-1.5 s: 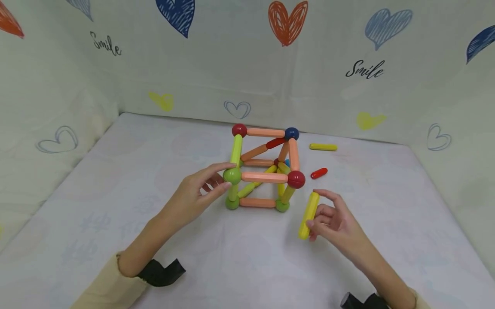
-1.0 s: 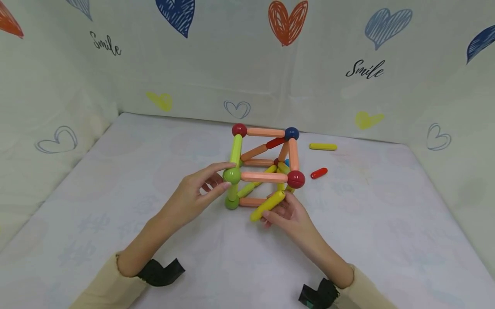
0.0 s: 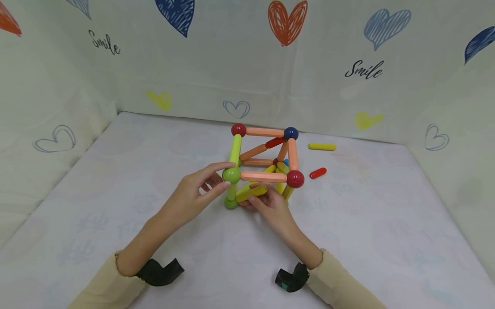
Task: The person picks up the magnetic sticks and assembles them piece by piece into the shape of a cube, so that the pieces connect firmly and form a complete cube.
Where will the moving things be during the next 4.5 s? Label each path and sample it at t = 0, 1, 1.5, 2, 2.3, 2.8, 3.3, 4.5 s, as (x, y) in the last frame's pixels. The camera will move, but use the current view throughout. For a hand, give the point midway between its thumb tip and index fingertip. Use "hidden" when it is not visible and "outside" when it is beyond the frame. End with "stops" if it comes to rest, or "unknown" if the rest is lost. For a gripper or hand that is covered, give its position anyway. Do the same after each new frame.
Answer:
short red magnetic stick: (318, 173) (318, 173) (318, 173) (318, 173) (319, 175) (310, 167) (307, 168) (284, 193)
right hand: (247, 193) (282, 216) (323, 175) (320, 173) (320, 176) (315, 173) (312, 176) (292, 203)

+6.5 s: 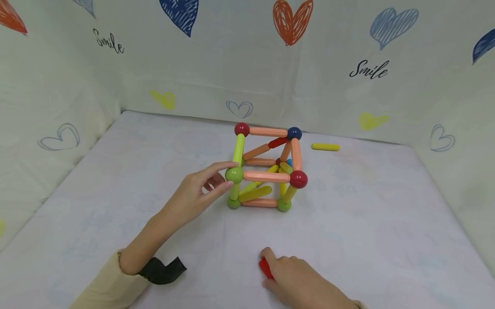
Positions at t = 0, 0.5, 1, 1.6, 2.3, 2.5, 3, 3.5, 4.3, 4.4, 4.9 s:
short red magnetic stick: (266, 269) (285, 200) (281, 193) (280, 189) stops
left hand: (232, 178) (233, 179) (232, 179) (234, 179) (234, 179) (235, 177) (235, 176) (236, 177) (235, 162) stops
right hand: (261, 274) (280, 204) (277, 196) (273, 196) (278, 197) (292, 200) (324, 161) (326, 147) (324, 154) (325, 155) (333, 139)

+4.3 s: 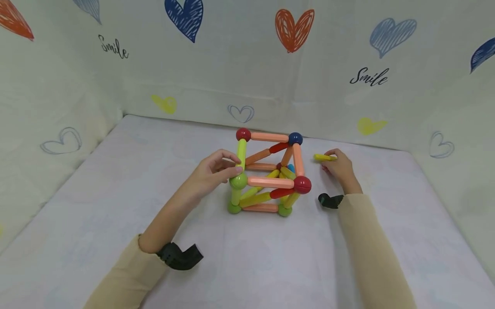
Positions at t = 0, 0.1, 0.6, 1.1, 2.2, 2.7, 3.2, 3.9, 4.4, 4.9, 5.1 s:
long yellow magnetic stick: (326, 158) (329, 159) (335, 147) (293, 140) (262, 154) (265, 154) stops
short blue magnetic stick: (292, 168) (292, 168) (292, 168) (292, 168) (292, 168) (292, 168) (293, 154) (294, 130) (293, 132) (298, 131) (305, 132)
left hand: (237, 166) (237, 165) (235, 163) (239, 167) (244, 170) stops
right hand: (324, 159) (326, 160) (334, 144) (292, 133) (294, 137) (299, 169) (298, 169) (297, 126) (293, 127) (304, 126) (312, 127)

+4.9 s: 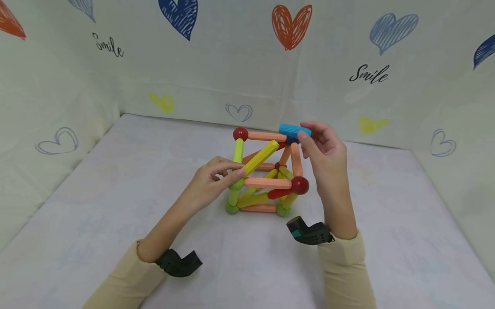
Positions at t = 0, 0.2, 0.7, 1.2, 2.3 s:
short blue magnetic stick: (295, 130) (302, 132) (292, 137) (283, 143) hidden
right hand: (301, 126) (309, 127) (300, 129) (292, 137) unknown

